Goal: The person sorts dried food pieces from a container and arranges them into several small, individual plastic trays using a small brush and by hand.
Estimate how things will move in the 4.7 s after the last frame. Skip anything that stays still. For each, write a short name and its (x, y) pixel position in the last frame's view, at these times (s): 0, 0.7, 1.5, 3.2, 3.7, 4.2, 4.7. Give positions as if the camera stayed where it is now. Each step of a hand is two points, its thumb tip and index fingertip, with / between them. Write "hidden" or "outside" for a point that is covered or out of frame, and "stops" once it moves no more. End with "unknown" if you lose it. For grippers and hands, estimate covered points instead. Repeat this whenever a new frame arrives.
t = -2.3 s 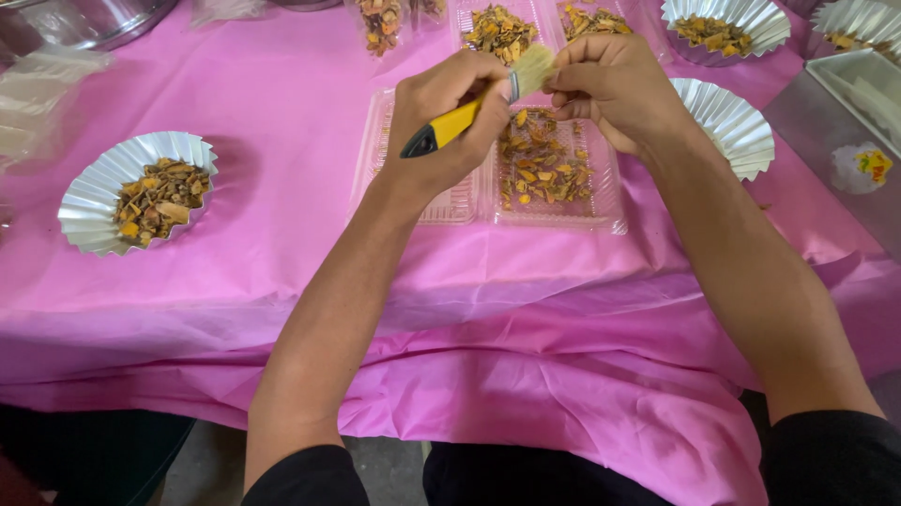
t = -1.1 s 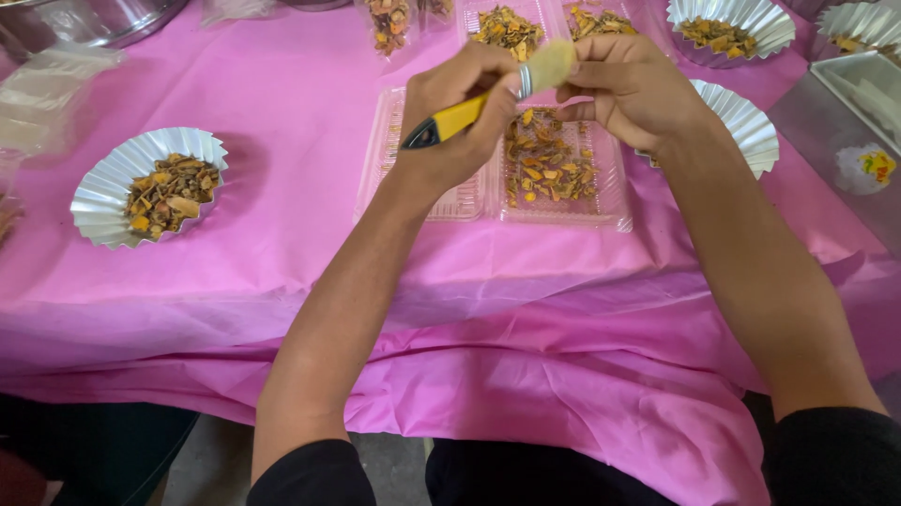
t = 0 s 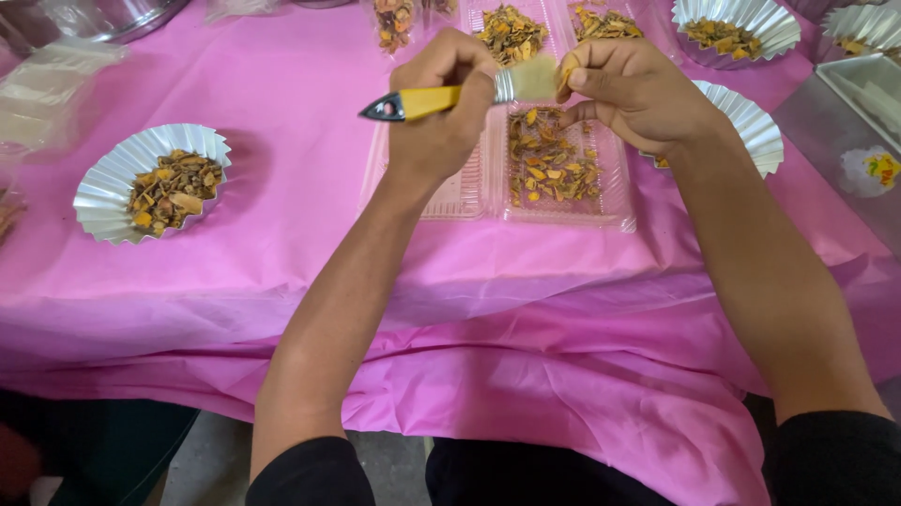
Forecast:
yellow-handled paintbrush: (459, 96) (478, 93) (475, 97) (482, 107) stops
dried yellow-brown slice: (566, 74) (569, 77) (644, 52) hidden hidden hidden hidden
left hand: (492, 73)/(492, 84) (509, 66)/(508, 79) (504, 83)/(503, 95) (504, 81)/(509, 92) (509, 81)/(509, 94) (504, 87)/(506, 98) (508, 91)/(509, 101)
right hand: (569, 81)/(564, 88) (571, 80)/(564, 82) (651, 66)/(644, 67) unknown

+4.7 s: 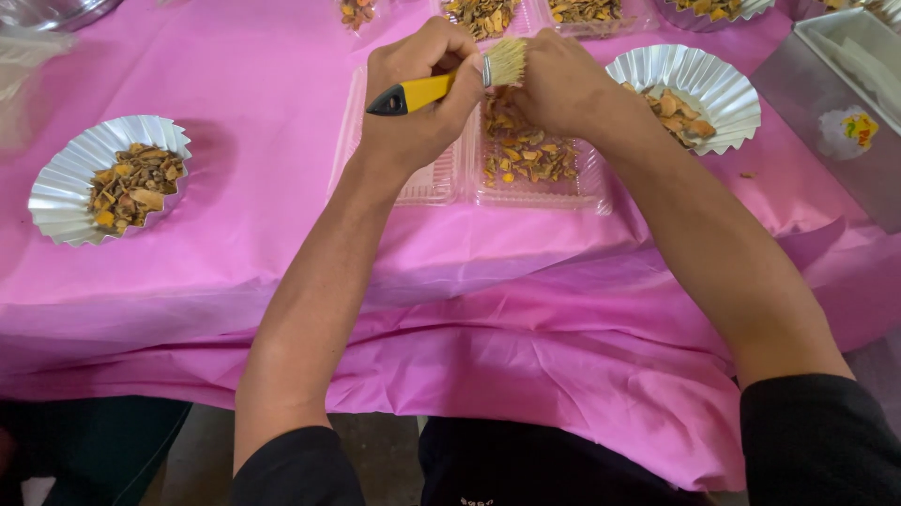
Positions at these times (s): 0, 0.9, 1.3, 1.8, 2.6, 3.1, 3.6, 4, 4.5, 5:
yellow-handled paintbrush: (448, 86) (454, 88) (451, 94) (415, 59) (445, 86) (449, 88) (452, 92) (447, 93) (457, 86) (446, 88)
dried pale orange slice: hidden hidden hidden hidden hidden (533, 157) (538, 128) (532, 67) (537, 51) (543, 32)
left hand: (468, 65)/(470, 75) (470, 73)/(473, 85) (471, 77)/(467, 89) (452, 36)/(455, 56) (465, 69)/(465, 79) (465, 74)/(460, 87) (467, 78)/(462, 88) (466, 74)/(468, 81) (478, 68)/(481, 76) (474, 65)/(476, 74)
right hand: (519, 89)/(519, 86) (521, 61)/(529, 60) (528, 55)/(529, 55) (533, 47)/(535, 55) (649, 75)/(633, 54) (544, 156)/(541, 154) (546, 129)/(537, 130) (536, 72)/(532, 64) (535, 52)/(539, 41) (548, 33)/(546, 24)

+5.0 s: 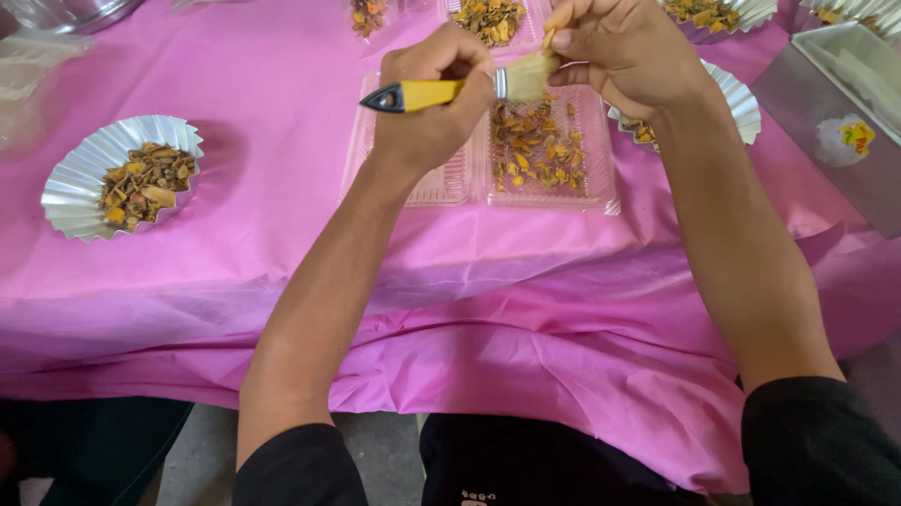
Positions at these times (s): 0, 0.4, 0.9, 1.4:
right hand: (553, 40)/(550, 32) (558, 32)/(554, 21) (554, 32)/(551, 17) (652, 77)/(648, 70)

